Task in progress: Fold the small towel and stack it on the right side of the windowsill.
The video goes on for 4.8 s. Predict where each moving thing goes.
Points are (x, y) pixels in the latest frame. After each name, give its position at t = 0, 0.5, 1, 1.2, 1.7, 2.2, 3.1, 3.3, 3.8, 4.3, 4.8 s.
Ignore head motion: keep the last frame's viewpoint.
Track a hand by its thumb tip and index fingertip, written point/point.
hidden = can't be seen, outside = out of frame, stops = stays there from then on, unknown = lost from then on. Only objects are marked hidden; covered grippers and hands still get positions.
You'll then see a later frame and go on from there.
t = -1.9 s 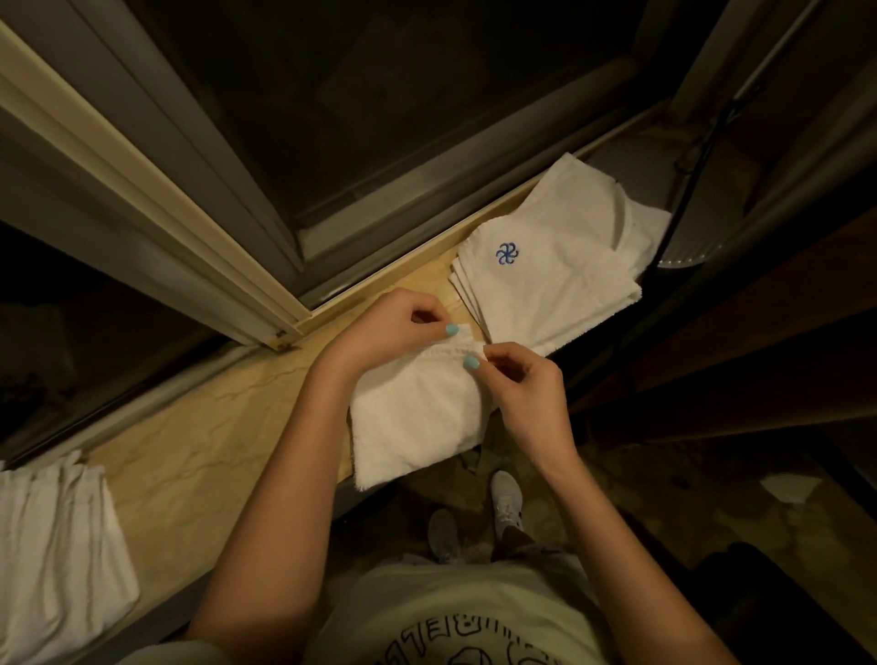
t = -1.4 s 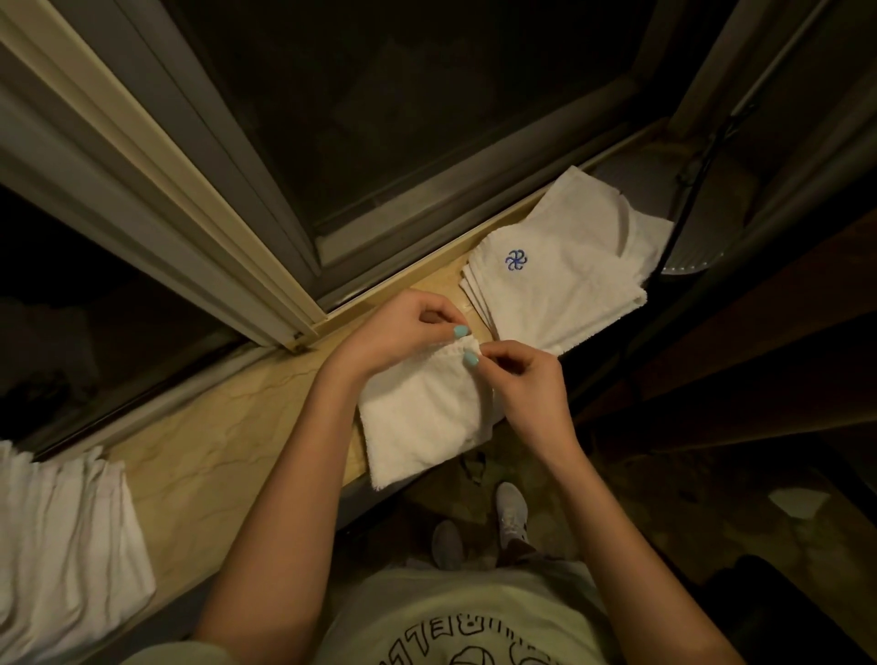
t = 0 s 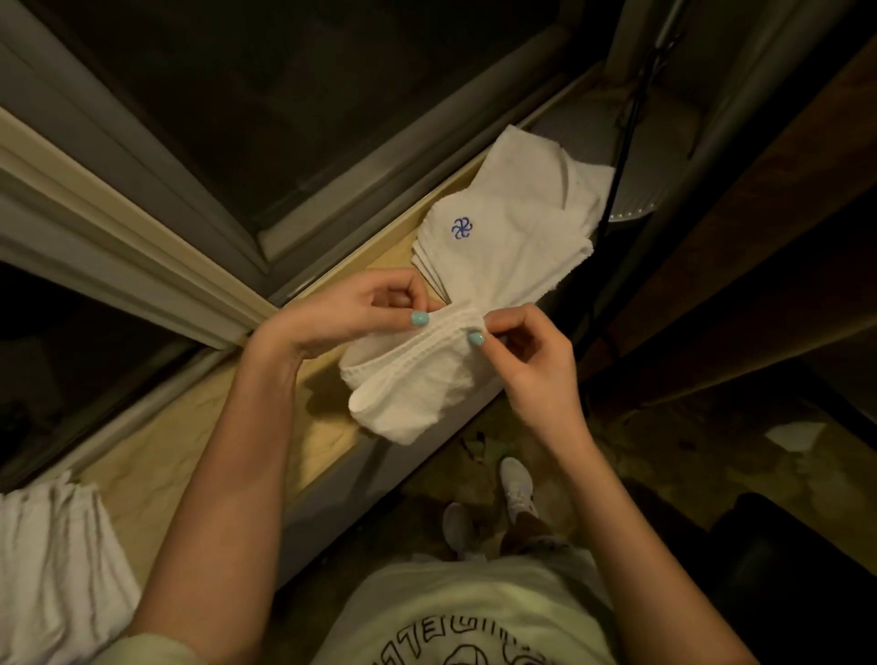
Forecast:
white towel with red-lettered tag: (418, 377) (417, 347) (433, 307) (432, 295) (419, 259) (421, 281) (397, 243) (395, 259) (398, 271) (402, 287) (421, 281)
left hand: (431, 321)/(428, 319) (426, 281)/(426, 261) (440, 227)/(454, 218) (435, 227)/(436, 201) (364, 196)/(356, 170) (361, 209)/(352, 190) (354, 202)/(336, 180) (350, 202)/(338, 183) (336, 201)/(333, 191) (328, 201)/(328, 189) (345, 175)/(345, 167)
right hand: (474, 334)/(480, 332) (462, 268)/(465, 261) (456, 217)/(458, 213) (441, 196)/(446, 198) (460, 195)/(471, 180) (481, 257)/(486, 250) (466, 233)/(455, 218) (449, 247)/(444, 237) (442, 225)/(463, 228) (463, 251)/(456, 251) (502, 206)/(490, 211)

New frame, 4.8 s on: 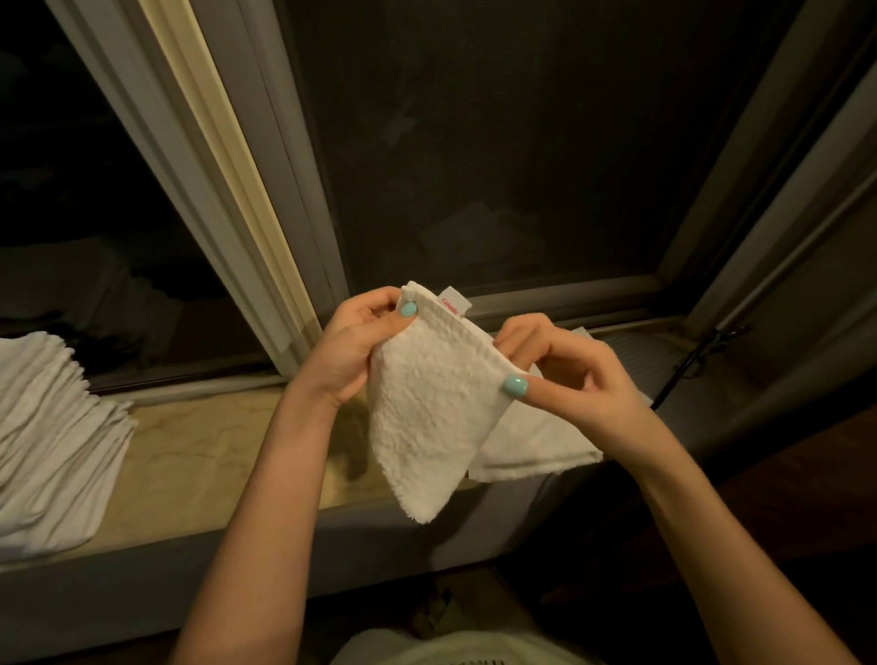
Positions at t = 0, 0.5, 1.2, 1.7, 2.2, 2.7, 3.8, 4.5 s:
white towel with red-lettered tag: (432, 402) (440, 383) (437, 403) (419, 408) (333, 416) (93, 430) outside outside
left hand: (423, 310)/(429, 304) (427, 296)/(428, 293) (451, 322)/(455, 322) (388, 391)/(387, 384) (269, 358)/(271, 341) outside/(3, 411) outside (20, 482)/(36, 430)
right hand: (501, 381)/(496, 381) (498, 352)/(503, 363) (471, 361)/(483, 310) (438, 354)/(430, 318) (354, 398)/(338, 357) (100, 453)/(115, 387) outside (91, 479)/(136, 425)

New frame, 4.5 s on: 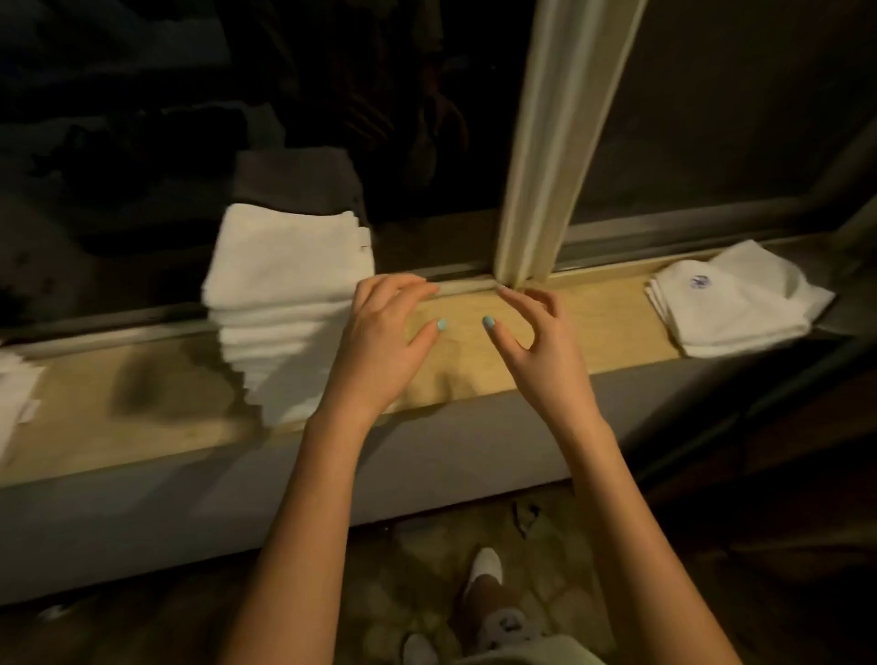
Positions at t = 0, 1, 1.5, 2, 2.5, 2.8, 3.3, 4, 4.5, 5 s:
white towel with blue flower logo: (726, 306) (726, 306) (732, 301) (670, 327) (591, 349) (581, 350) (587, 348) (589, 345) (576, 352) (581, 350)
left hand: (433, 320)/(434, 283) (683, 312)/(658, 308) (688, 327)/(673, 329) (598, 313)/(595, 303) (523, 314)/(530, 304) (531, 320)/(528, 310) (536, 318)/(537, 314) (531, 315)/(529, 323) (521, 319)/(509, 308) (526, 323)/(523, 317)
right hand: (489, 318)/(501, 282) (751, 283)/(752, 262) (746, 287)/(742, 263) (696, 330)/(689, 317) (626, 379)/(620, 369) (650, 323)/(642, 314) (598, 306)/(599, 299) (585, 298)/(595, 301) (578, 299)/(562, 291) (589, 308)/(580, 297)

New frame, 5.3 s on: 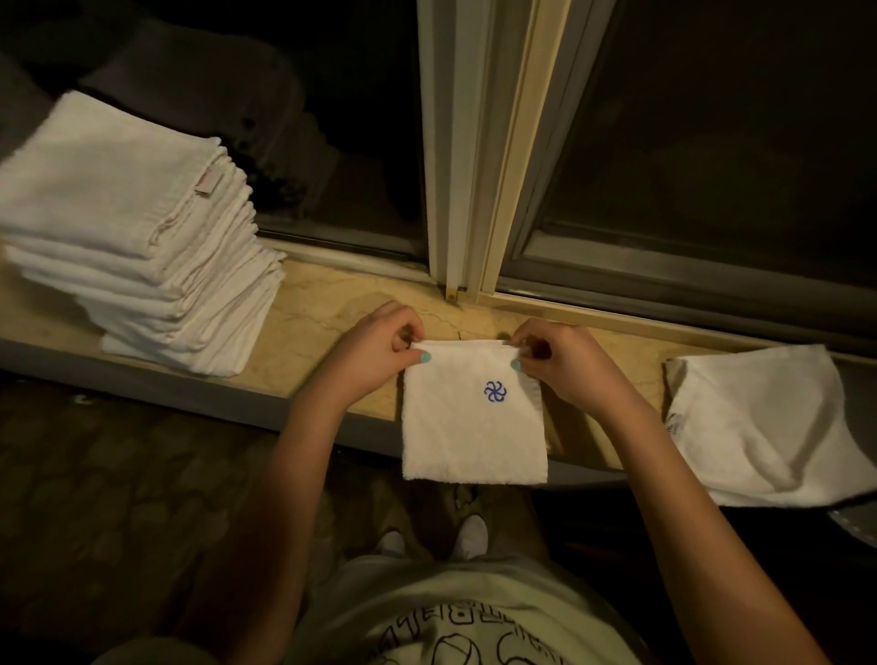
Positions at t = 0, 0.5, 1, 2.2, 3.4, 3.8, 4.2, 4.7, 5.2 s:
white towel with blue flower logo: (474, 411) (471, 411) (468, 412) (468, 415) (348, 467) (139, 420) outside outside (2, 166)
left hand: (428, 351)/(424, 341) (422, 348)/(421, 344) (424, 347)/(425, 348) (431, 355)/(440, 347) (324, 362)/(339, 374) (162, 318)/(126, 246) (20, 216)/outside outside (46, 167)/(44, 93)
right hand: (518, 359)/(506, 341) (508, 355)/(508, 342) (503, 351)/(512, 344) (506, 378)/(514, 365) (473, 365)/(432, 363) (304, 343)/(279, 255) (146, 239)/(138, 114) (108, 140)/(104, 39) (99, 183)/(165, 129)

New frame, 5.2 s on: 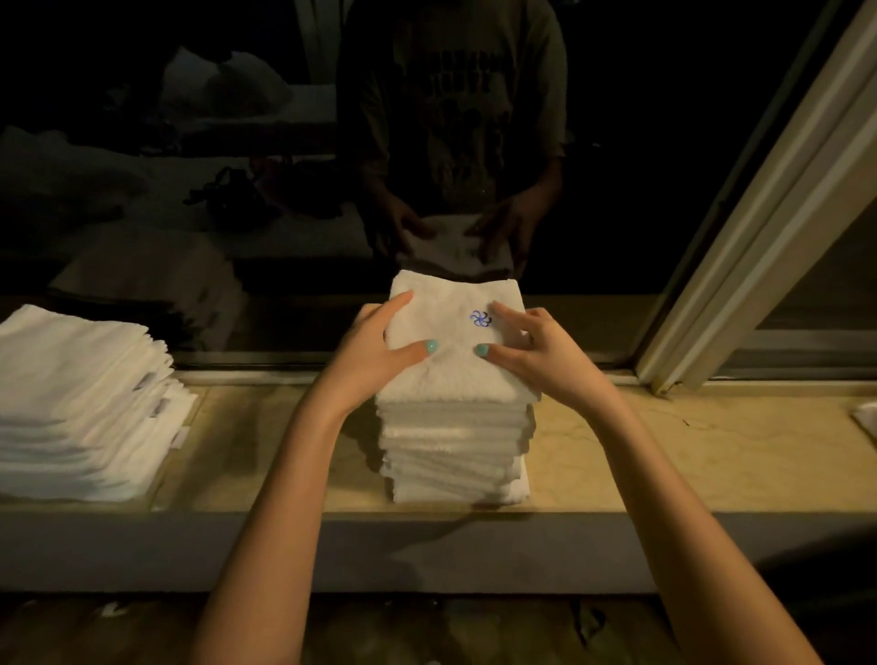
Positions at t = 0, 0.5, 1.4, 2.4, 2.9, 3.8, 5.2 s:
white towel with blue flower logo: (458, 339) (437, 317) stops
plain white small towel: (867, 418) (867, 418) (867, 418) outside outside (800, 458) outside
left hand: (433, 337)/(408, 284) (573, 317)/(563, 276) outside outside outside/(856, 404) (789, 414)/(778, 393) outside/(818, 415)
right hand: (475, 342)/(493, 296) (622, 343)/(638, 298) outside outside outside outside outside

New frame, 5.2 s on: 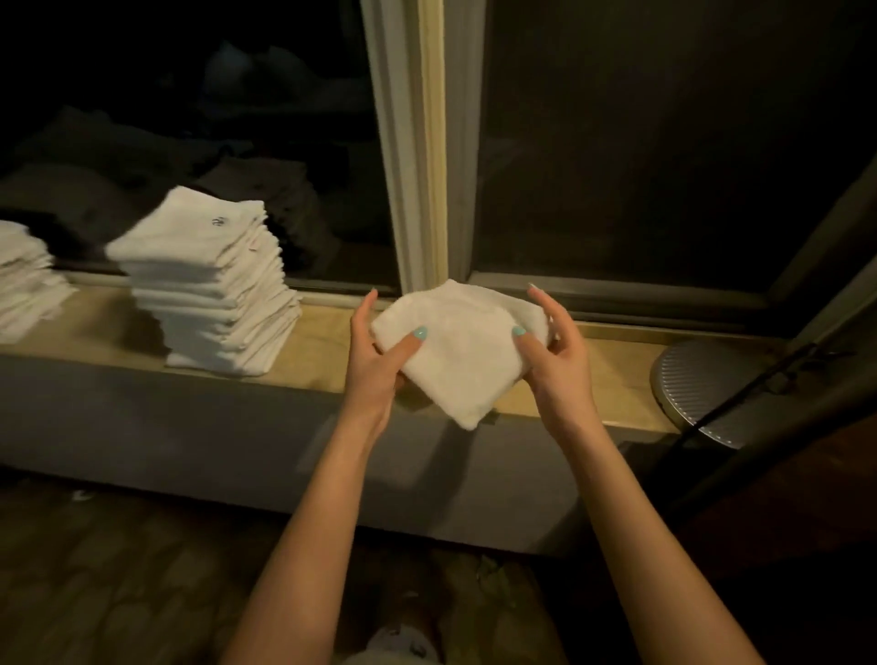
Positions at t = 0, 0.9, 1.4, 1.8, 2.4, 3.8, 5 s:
plain white small towel: (462, 351) (130, 266) (140, 206) (170, 204) (181, 218) (142, 210) (142, 210)
left hand: (427, 333)/(379, 290) (117, 259)/(108, 223) (122, 197)/(126, 169) (153, 196)/(163, 174) (166, 220)/(174, 186) (127, 259)/(119, 260) (124, 265)/(110, 248)
right hand: (509, 322)/(528, 283) (184, 247)/(191, 207) (188, 205)/(204, 174) (210, 197)/(223, 177) (212, 218)/(239, 205) (206, 274)/(207, 258) (187, 273)/(213, 263)

